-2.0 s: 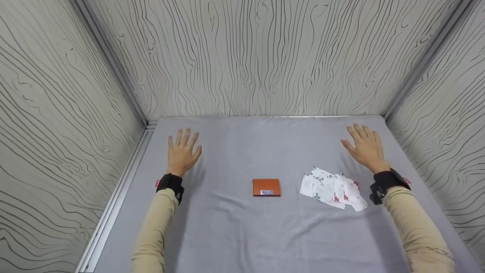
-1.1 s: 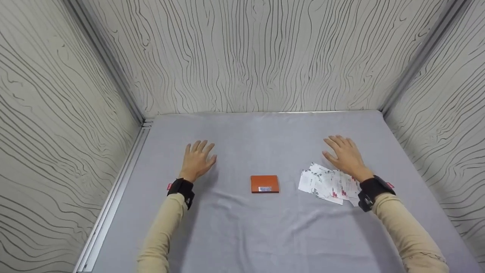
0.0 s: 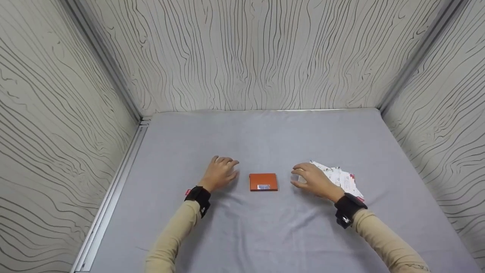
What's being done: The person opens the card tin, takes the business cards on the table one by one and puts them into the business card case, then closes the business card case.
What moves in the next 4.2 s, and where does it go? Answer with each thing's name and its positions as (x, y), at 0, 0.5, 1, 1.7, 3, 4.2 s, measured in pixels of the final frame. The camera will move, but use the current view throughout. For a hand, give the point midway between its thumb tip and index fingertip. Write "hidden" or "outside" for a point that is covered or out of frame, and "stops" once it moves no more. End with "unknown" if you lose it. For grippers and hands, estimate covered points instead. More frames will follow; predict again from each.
left hand: (243, 173) (255, 184) (261, 189) (259, 192) (260, 175) (262, 183)
right hand: (297, 184) (288, 193) (284, 192) (281, 191) stops

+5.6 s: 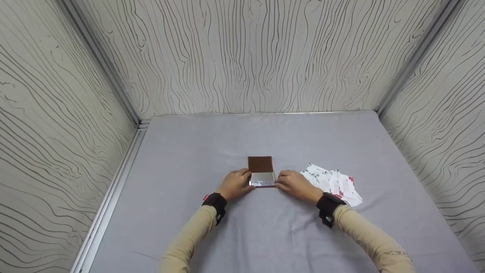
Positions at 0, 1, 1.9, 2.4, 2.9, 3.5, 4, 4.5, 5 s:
white business card with dark floral print: hidden (304, 181) (302, 179) (295, 169) (285, 163) (270, 160) (261, 165) (262, 167) (261, 171)
right hand: (282, 190) (308, 185) (306, 182) (300, 173) (292, 168) (281, 165) (273, 167) (272, 169) (272, 171)

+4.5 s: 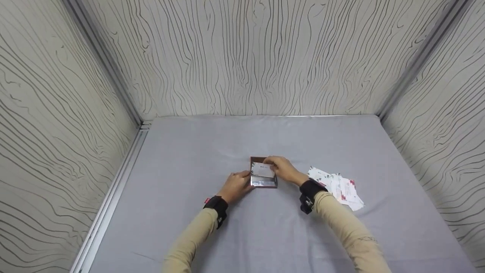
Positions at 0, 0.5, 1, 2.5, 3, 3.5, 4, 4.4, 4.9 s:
right hand: (274, 172) (273, 174) (273, 179) (272, 181) (276, 179) (290, 181) (311, 187) (327, 189) (342, 189)

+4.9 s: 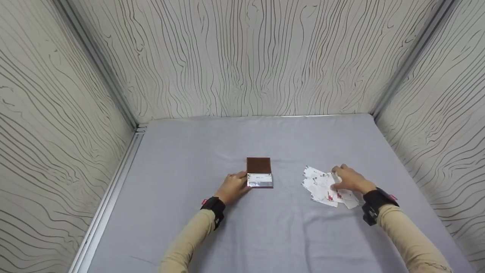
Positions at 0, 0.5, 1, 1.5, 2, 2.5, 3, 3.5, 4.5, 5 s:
white business card with red floral print: hidden (345, 186) (343, 185) (338, 181) (333, 179) (325, 171) (315, 170) (304, 169) (280, 168) (270, 168)
right hand: (337, 187) (343, 191) (343, 191) (341, 188) (339, 184) (331, 179) (323, 176) (314, 176) (291, 173) (282, 172)

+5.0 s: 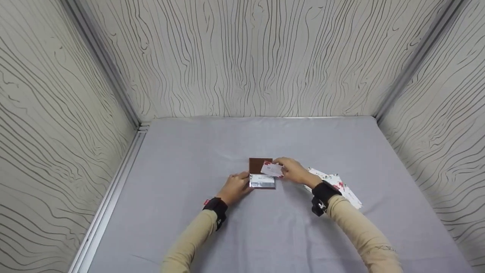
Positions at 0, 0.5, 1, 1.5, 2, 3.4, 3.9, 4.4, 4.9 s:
white business card with red floral print: (272, 169) (265, 171) (263, 172) (261, 175) (261, 177) stops
right hand: (284, 173) (277, 173) (273, 175) (272, 177) (269, 180) (268, 186) (268, 187) (268, 185) (275, 183)

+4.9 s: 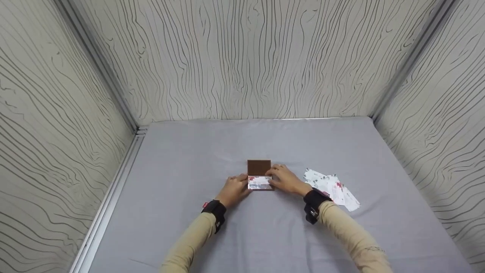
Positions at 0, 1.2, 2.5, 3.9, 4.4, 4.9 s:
white business card with red floral print: hidden hidden (334, 186) (313, 178) (301, 178) (291, 176)
right hand: (273, 184) (299, 186) (335, 196) (317, 181) (307, 182) (295, 179)

